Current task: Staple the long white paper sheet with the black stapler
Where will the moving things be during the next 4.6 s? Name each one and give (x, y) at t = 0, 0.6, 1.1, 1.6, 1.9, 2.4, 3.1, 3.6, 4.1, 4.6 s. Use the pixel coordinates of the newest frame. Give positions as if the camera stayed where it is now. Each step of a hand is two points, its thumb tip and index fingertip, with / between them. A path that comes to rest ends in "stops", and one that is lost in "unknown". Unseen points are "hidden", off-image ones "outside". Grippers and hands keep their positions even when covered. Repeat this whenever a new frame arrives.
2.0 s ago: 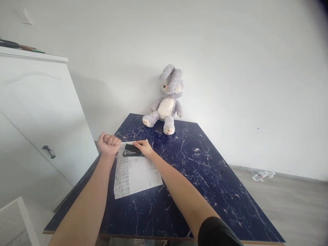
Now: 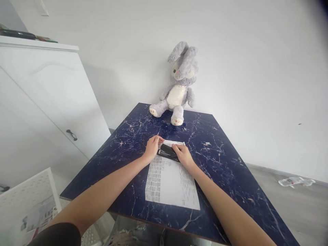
black stapler: (168, 152) (168, 153) (170, 153) (170, 153) (170, 153) (170, 153) (210, 164) (205, 164) (156, 150) (143, 144)
long white printed paper sheet: (171, 176) (172, 177) (172, 177) (172, 177) (172, 177) (171, 176) (215, 189) (208, 189) (155, 172) (142, 163)
left hand: (159, 135)/(164, 142) (158, 134)/(164, 142) (158, 134)/(165, 142) (158, 134)/(164, 142) (158, 134)/(164, 142) (156, 132)/(162, 140) (145, 126)/(149, 132) (136, 122)/(134, 131) (128, 121)/(126, 131) (119, 121)/(119, 130)
right hand: (173, 145)/(179, 153) (173, 144)/(178, 154) (180, 140)/(174, 149) (180, 140)/(174, 149) (179, 140)/(173, 150) (177, 142)/(173, 151) (219, 144)/(212, 147) (200, 146)/(197, 140) (157, 135)/(156, 130) (146, 130)/(147, 125)

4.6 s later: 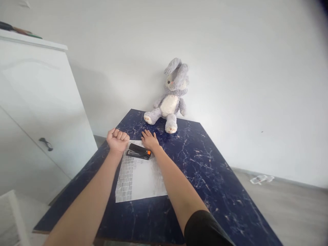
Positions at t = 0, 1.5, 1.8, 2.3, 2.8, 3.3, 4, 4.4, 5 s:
black stapler: (139, 152) (173, 156) (173, 156) (173, 156) (173, 156) (173, 159) (174, 165) (174, 167) (171, 164)
long white printed paper sheet: (140, 174) (189, 187) stops
left hand: (116, 127)/(115, 138) (136, 131)/(130, 140) (151, 138)/(155, 142) (160, 142)/(164, 145) (160, 144)/(163, 144) (162, 143)/(167, 145) (162, 142)/(167, 147) (160, 141)/(166, 146) (160, 139)/(166, 145)
right hand: (143, 137)/(143, 132) (195, 146)/(194, 141) (187, 147)/(185, 144) (178, 159)/(175, 154) (178, 161)/(175, 155) (179, 167)/(177, 163) (187, 170)/(174, 163) (190, 172)/(175, 161) (178, 172)/(173, 165)

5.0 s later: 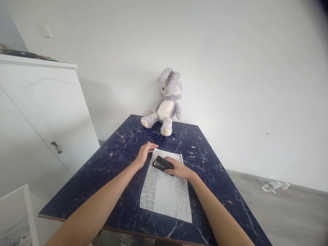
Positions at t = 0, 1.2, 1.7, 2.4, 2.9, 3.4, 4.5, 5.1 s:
black stapler: (163, 165) (162, 163) (165, 165) (164, 165) (164, 155) (169, 153) (170, 157) (172, 157)
left hand: (151, 141)/(157, 146) (152, 141)/(157, 146) (157, 145)/(163, 153) (156, 144)/(163, 153) (155, 144)/(160, 147) (156, 145)/(158, 147) (162, 151)/(164, 152) (165, 155)/(165, 153)
right hand: (165, 171)/(162, 164) (161, 168)/(161, 161) (173, 170)/(164, 161) (170, 172)/(162, 162) (171, 159)/(161, 154) (173, 158)/(167, 151) (169, 161)/(169, 159) (170, 160)/(169, 157)

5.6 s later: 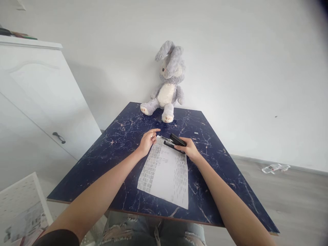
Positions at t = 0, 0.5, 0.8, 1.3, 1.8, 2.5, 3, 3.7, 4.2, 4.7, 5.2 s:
black stapler: (176, 143) (173, 144) (172, 145) (173, 145) (174, 146) (179, 147) (175, 153) (207, 168) (199, 172) (198, 178) (190, 174)
long white printed paper sheet: (166, 173) (166, 173) (166, 174) (166, 173) (166, 175) (167, 173) (166, 172) (164, 160) stops
left hand: (156, 132)/(161, 130) (161, 135)/(164, 133) (165, 143)/(167, 141) (164, 145)/(165, 145) (165, 146)/(165, 145) (167, 151)/(168, 145) (170, 156)/(169, 145) (175, 166)/(183, 157) (176, 171)/(183, 164) (174, 187)/(188, 176) (178, 188)/(189, 178)
right hand: (175, 146)/(176, 145) (174, 149)/(174, 147) (173, 150)/(173, 148) (173, 150)/(172, 148) (174, 150)/(174, 149) (179, 153)/(178, 150) (176, 158)/(172, 152) (204, 174)/(203, 167) (195, 178)/(193, 171) (195, 184)/(193, 178) (189, 163)/(188, 170)

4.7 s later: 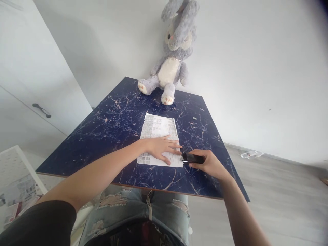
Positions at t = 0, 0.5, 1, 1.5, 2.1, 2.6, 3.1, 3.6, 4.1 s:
black stapler: (193, 159) (185, 155) (186, 155) (204, 140) (163, 120) (182, 124) (162, 119) (159, 121) (159, 120)
long white printed paper sheet: (160, 139) (160, 139) (160, 139) (162, 143) (173, 152) (188, 160) (186, 158) stops
left hand: (169, 166)/(183, 156) (173, 167)/(184, 158) (172, 167)/(184, 157) (173, 171)/(186, 160) (173, 141)/(161, 144) (173, 133)/(164, 139) (163, 116)/(164, 119) (161, 113)/(161, 118) (161, 114)/(161, 118)
right hand: (189, 164)/(187, 159) (185, 145)/(184, 151) (186, 147)/(184, 153) (198, 143)/(203, 144) (164, 124)/(166, 123) (180, 126)/(183, 127) (160, 122)/(160, 119) (189, 118)/(193, 115) (186, 120)/(190, 117)

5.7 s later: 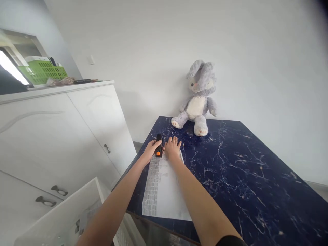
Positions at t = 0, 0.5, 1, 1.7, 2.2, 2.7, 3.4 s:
black stapler: (159, 146) (153, 145) (153, 145) (151, 146) (152, 145) (152, 144) (160, 156)
long white printed paper sheet: (166, 185) (161, 181) (161, 182) (202, 187) (202, 188) (165, 181) (164, 179)
left hand: (161, 142)/(160, 145) (154, 140)/(156, 144) (152, 140)/(155, 144) (151, 140)/(154, 144) (152, 140)/(155, 144) (151, 139)/(154, 143) (165, 156)/(165, 156)
right hand: (168, 143)/(172, 138) (163, 141)/(167, 136) (163, 142)/(167, 138) (196, 144)/(200, 142) (199, 144)/(203, 143) (163, 142)/(166, 139) (172, 139)/(169, 137)

